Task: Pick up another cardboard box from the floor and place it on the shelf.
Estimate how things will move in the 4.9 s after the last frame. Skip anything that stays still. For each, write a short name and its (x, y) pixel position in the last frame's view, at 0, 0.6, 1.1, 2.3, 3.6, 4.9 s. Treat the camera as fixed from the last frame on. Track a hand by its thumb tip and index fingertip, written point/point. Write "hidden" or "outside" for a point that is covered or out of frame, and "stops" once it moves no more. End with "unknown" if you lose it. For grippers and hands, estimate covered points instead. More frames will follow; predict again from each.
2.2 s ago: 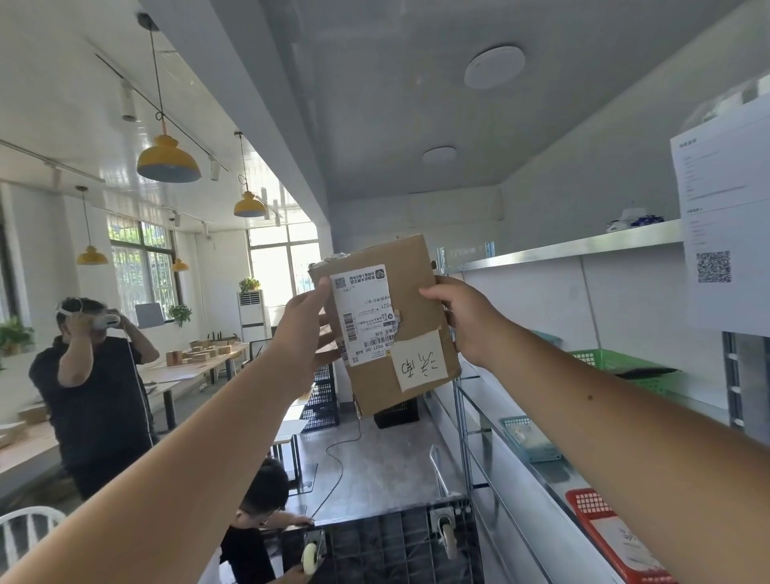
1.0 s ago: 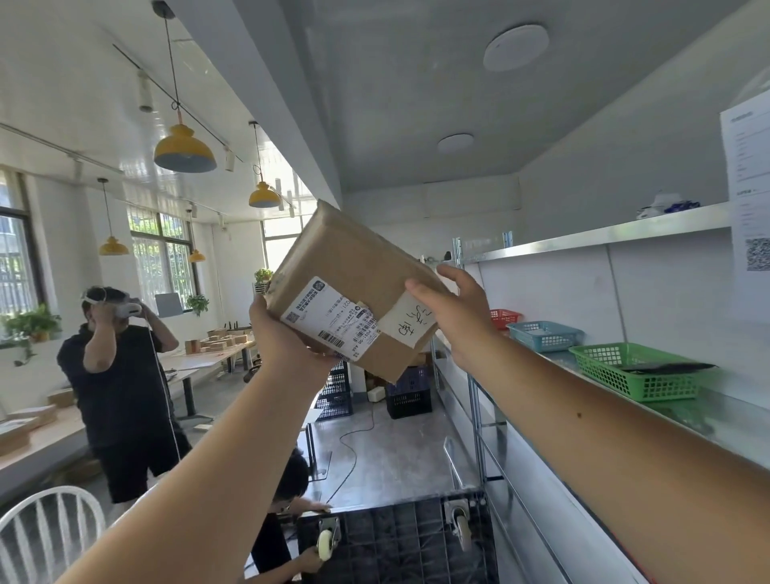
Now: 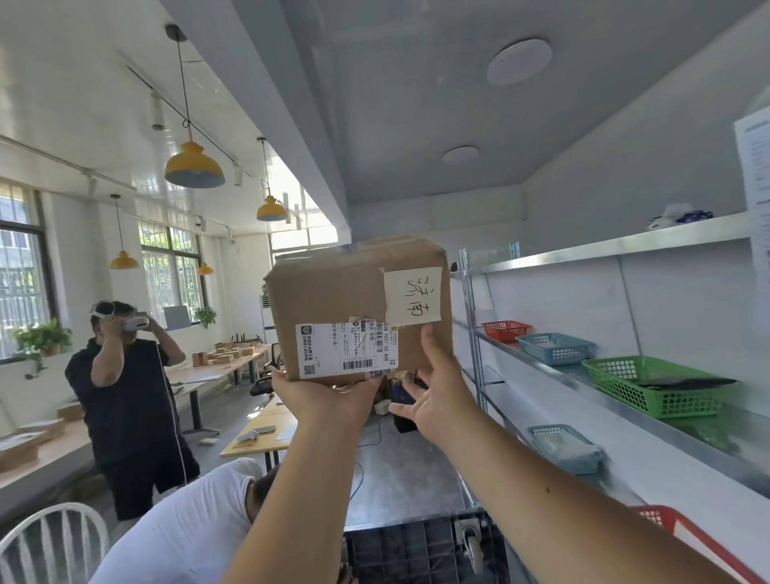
cardboard box with shipping label and handwritten note: (360, 311) (374, 320) (382, 322) (398, 298) (396, 262) (450, 291)
left hand: (296, 355)/(329, 325) (316, 379)/(354, 334) (342, 378)/(372, 350) (302, 301)/(318, 276) (373, 285)/(368, 256) (409, 302)/(401, 278)
right hand: (424, 322)/(424, 326) (424, 334)/(374, 332) (426, 333)/(391, 320) (439, 250)/(415, 256) (471, 253)/(458, 236) (505, 285)/(475, 273)

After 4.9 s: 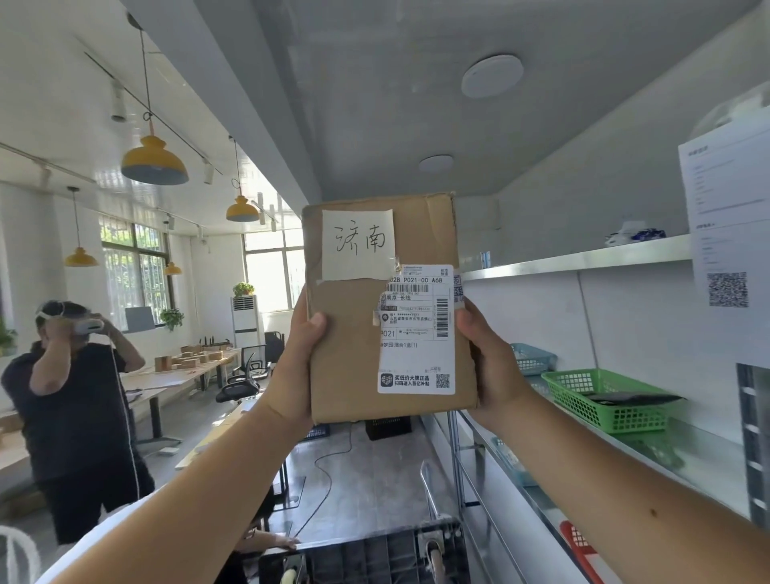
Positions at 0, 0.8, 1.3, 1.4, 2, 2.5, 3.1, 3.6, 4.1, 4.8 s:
cardboard box with shipping label and handwritten note: (390, 308) (389, 313) (463, 302) (488, 300) outside hidden hidden hidden hidden hidden
left hand: (341, 321)/(344, 292) (347, 325)/(348, 308) (418, 312)/(420, 302) (440, 312)/(442, 301) (701, 360)/(710, 321) unknown
right hand: (441, 306)/(418, 289) (750, 102)/(673, 101) (577, 280)/(557, 259) (597, 289)/(575, 264) outside unknown

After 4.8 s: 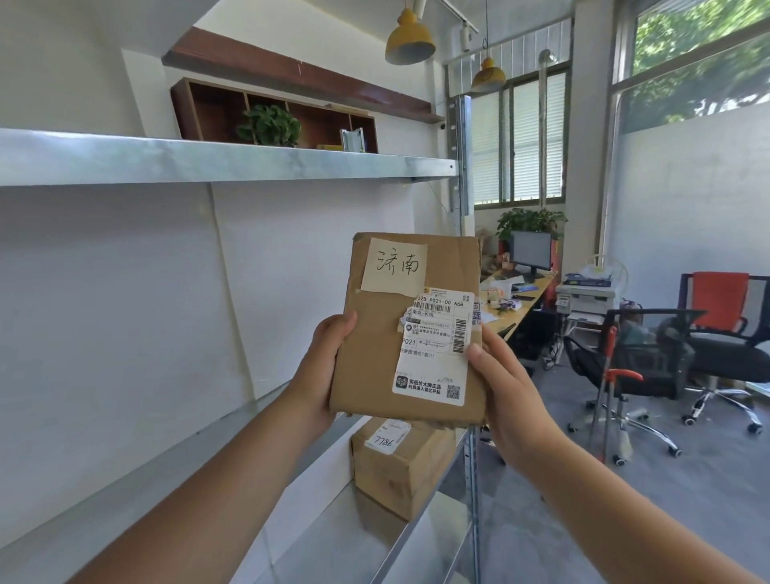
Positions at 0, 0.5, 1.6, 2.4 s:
cardboard box with shipping label and handwritten note: (409, 329) (425, 318) (419, 317) (402, 312)
left hand: (354, 309)/(366, 323) (384, 285)/(397, 303) (395, 284)/(384, 294) (419, 311)/(404, 283)
right hand: (467, 346)/(459, 316) (476, 327)/(464, 306) (426, 338)/(435, 320) (414, 340)/(419, 322)

